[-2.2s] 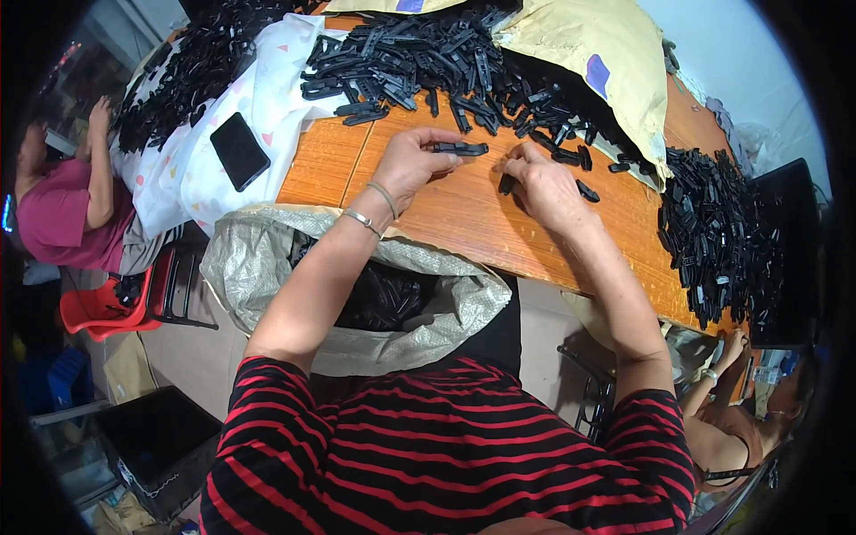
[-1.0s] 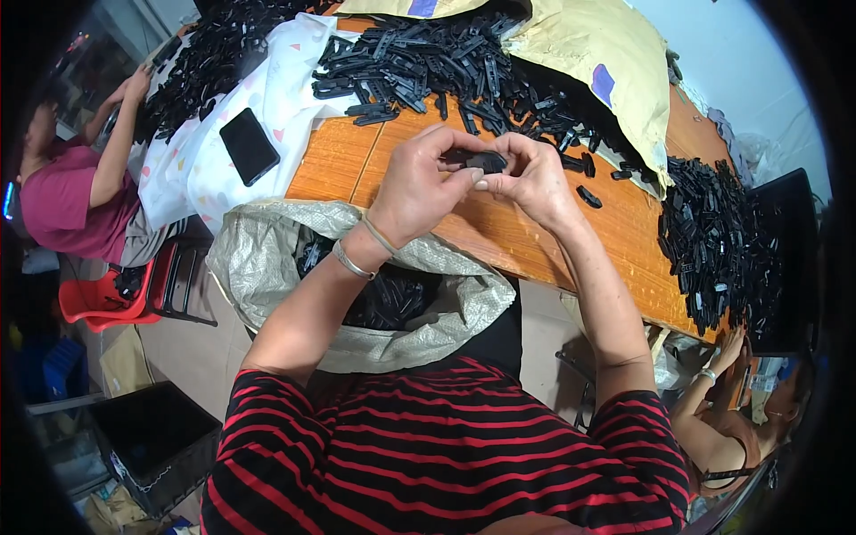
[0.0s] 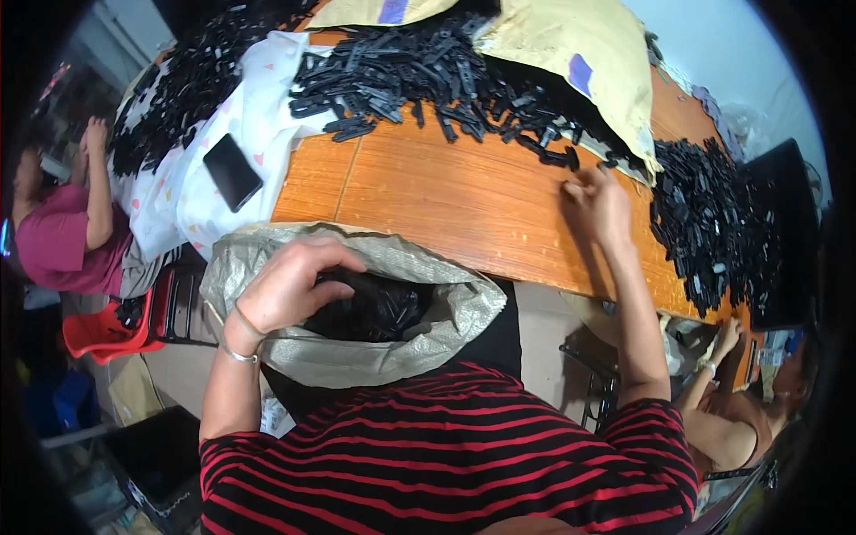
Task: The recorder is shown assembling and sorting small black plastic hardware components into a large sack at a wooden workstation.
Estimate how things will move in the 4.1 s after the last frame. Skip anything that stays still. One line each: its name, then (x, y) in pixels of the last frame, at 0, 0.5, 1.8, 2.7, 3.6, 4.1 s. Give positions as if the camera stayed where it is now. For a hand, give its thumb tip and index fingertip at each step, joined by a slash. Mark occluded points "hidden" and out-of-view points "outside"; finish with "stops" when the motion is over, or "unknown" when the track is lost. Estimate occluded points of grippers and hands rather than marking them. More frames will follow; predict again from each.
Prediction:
short black plastic clip piece: (576, 189) (538, 206) (449, 157) (446, 152) (443, 159) (437, 164)
left hand: (354, 272)/(362, 256) (418, 108)/(422, 108) (438, 157)/(441, 135) (457, 164)/(435, 124) (452, 169)/(445, 137) (445, 166)/(438, 141)
right hand: (567, 188)/(574, 179) (542, 216)/(553, 205) (457, 165)/(464, 155) (462, 162)/(468, 151) (461, 167)/(463, 150) (439, 181)/(456, 161)

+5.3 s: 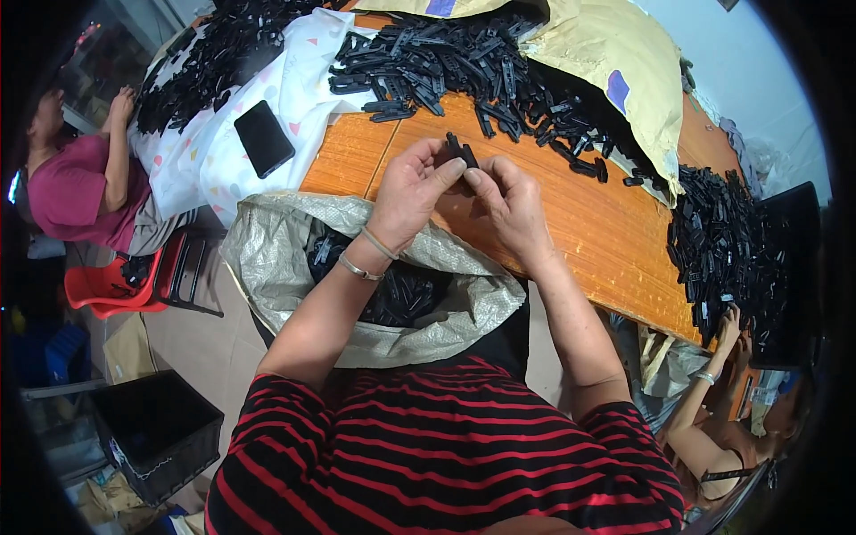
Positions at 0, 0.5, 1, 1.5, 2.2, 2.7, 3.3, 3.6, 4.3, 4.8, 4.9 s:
short black plastic clip piece: (469, 159) (491, 168) (470, 161) (453, 160) (425, 190) hidden hidden hidden hidden hidden hidden
long black plastic clip piece: (455, 148) (438, 177) (447, 152) (442, 154) (417, 185) hidden hidden hidden hidden hidden hidden
long black plastic clip piece: hidden hidden hidden hidden hidden hidden (480, 137) (479, 144) (473, 163) stops
short black plastic clip piece: hidden hidden hidden hidden hidden hidden (531, 153) (526, 165) (519, 155) (500, 168) (496, 168)
left hand: (459, 163)/(463, 153) (443, 178)/(446, 168) (454, 163)/(453, 148) (462, 173)/(459, 147) (439, 198)/(438, 186) (415, 174)/(419, 163) (471, 128)/(476, 120) (467, 144)/(465, 133) (469, 166)/(471, 153) stops
right hand: (467, 173)/(477, 179) (483, 184)/(496, 184) (471, 177)/(473, 157) (463, 179)/(468, 158) (418, 219)/(446, 207) (511, 181)/(519, 183) (537, 158)/(540, 146) (530, 172)/(530, 161) (523, 166)/(519, 139) (497, 175)/(495, 155) (495, 176)/(496, 159)

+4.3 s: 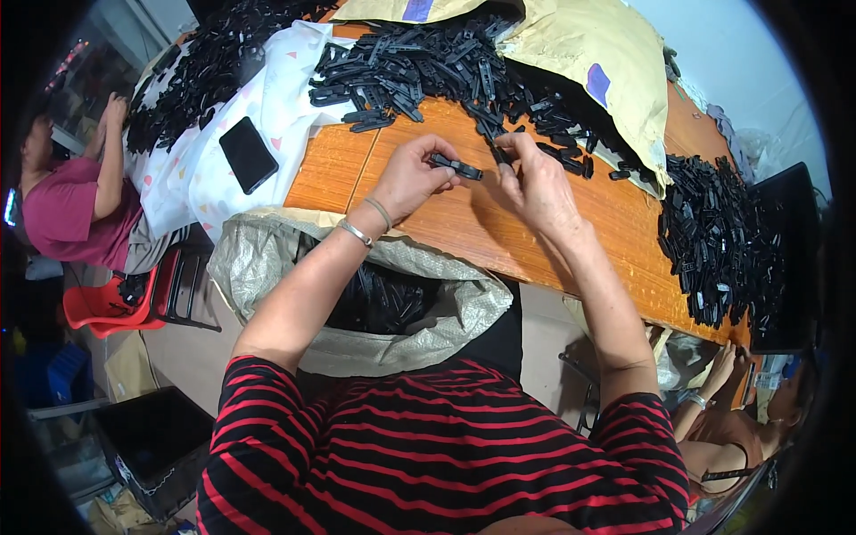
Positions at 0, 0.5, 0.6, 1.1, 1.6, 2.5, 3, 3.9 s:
long black plastic clip piece: (457, 167) (456, 165) (455, 161) (453, 158) (453, 157) (418, 188) hidden hidden
short black plastic clip piece: (503, 156) (484, 171) (480, 171) (477, 162) (468, 166) (426, 193) hidden hidden
short black plastic clip piece: (516, 135) (516, 135) (516, 135) (516, 135) (516, 135) (516, 135) (514, 135) (484, 156)
left hand: (453, 171)/(455, 158) (459, 170)/(459, 155) (457, 168)/(459, 155) (459, 168)/(459, 148) (461, 171)/(460, 144) (439, 202)/(438, 193) (465, 127)/(474, 115) (475, 157)/(464, 139)
right hand: (507, 168)/(502, 141) (481, 178)/(479, 158) (480, 179)/(480, 163) (482, 167)/(484, 159) (469, 179)/(473, 163) (435, 217)/(449, 201) (505, 139)/(518, 135) (486, 162)/(483, 148)

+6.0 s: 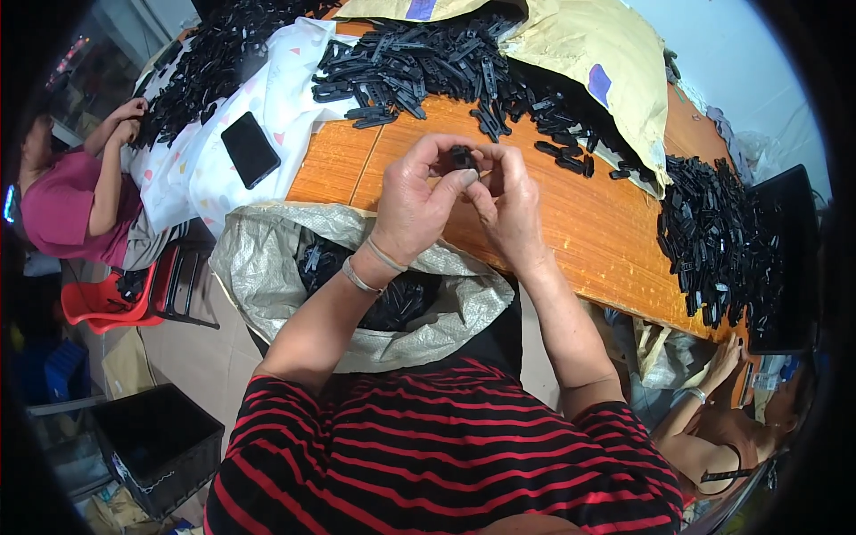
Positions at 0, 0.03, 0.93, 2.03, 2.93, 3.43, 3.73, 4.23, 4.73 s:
long black plastic clip piece: hidden hidden hidden (463, 148) (448, 160) (429, 167) (383, 192) hidden hidden
short black plastic clip piece: hidden hidden (542, 149) (488, 146) (457, 165) (438, 170) (393, 200) hidden hidden
left hand: (468, 172)/(467, 144) (468, 173)/(467, 144) (432, 178)/(441, 165) (465, 156)/(471, 140) (462, 175)/(460, 146) (451, 178)/(448, 160) (395, 190)/(401, 191) (429, 168)/(438, 149) (474, 127)/(476, 120)
right hand: (466, 179)/(479, 148) (466, 180)/(478, 149) (541, 155)/(541, 141) (484, 160)/(492, 148) (455, 175)/(467, 156) (442, 187)/(451, 169) (389, 220)/(411, 209) (576, 171)/(581, 157) (553, 177)/(564, 165)

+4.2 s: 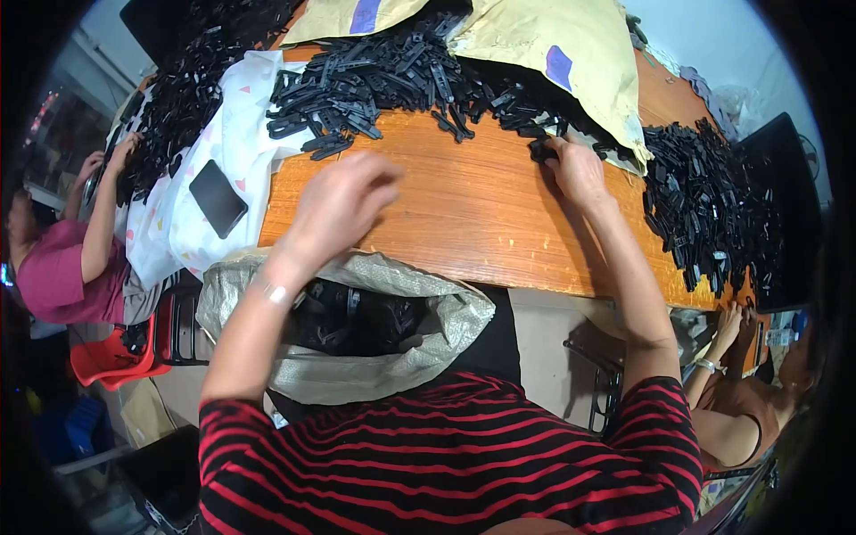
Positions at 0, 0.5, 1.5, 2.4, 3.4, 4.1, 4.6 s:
long black plastic clip piece: hidden (441, 139) (410, 163) (414, 180) (355, 247) hidden hidden
short black plastic clip piece: (542, 150) (524, 157) (436, 162) (431, 181) (363, 251) hidden hidden
short black plastic clip piece: hidden hidden hidden (519, 161) (519, 161) (520, 179) (510, 179)
left hand: (387, 192)/(393, 171) (434, 135)/(434, 128) (422, 172)/(424, 152) (426, 193)/(425, 162) (374, 260)/(379, 251) (459, 124)/(451, 119) (462, 156)/(448, 141)
right hand: (547, 161)/(550, 145) (523, 171)/(534, 157) (442, 174)/(440, 153) (429, 196)/(441, 168) (426, 250)/(430, 232) (514, 178)/(519, 166) (504, 191)/(517, 183)

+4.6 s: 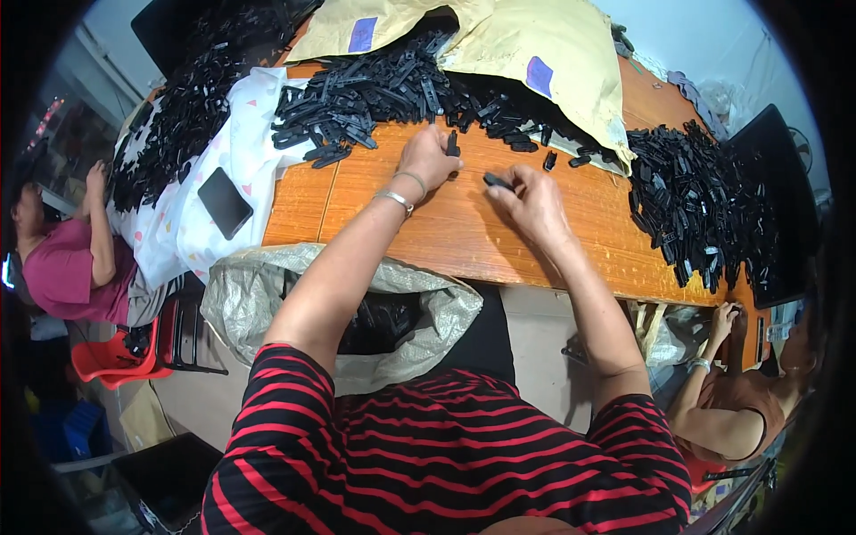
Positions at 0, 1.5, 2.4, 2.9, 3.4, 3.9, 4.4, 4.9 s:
short black plastic clip piece: (499, 182) (428, 159) (357, 243) hidden hidden hidden hidden hidden
long black plastic clip piece: (452, 144) (428, 157) (365, 245) hidden hidden hidden hidden hidden
bunch of short black plastic pieces: hidden hidden hidden hidden hidden (525, 140) (519, 163) (502, 145)
left hand: (457, 165)/(443, 151) (446, 169)/(437, 149) (387, 256)/(385, 246) (365, 244)/(370, 231) (499, 87)/(489, 80) (509, 87)/(488, 88) (502, 127)/(502, 100) (372, 128)/(363, 98)
right hand: (496, 196)/(508, 188) (443, 167)/(464, 134) (409, 258)/(415, 244) (524, 111)/(529, 102) (521, 38)/(533, 23) (541, 73)/(556, 60) (508, 102)/(514, 95) (459, 180)/(457, 145)

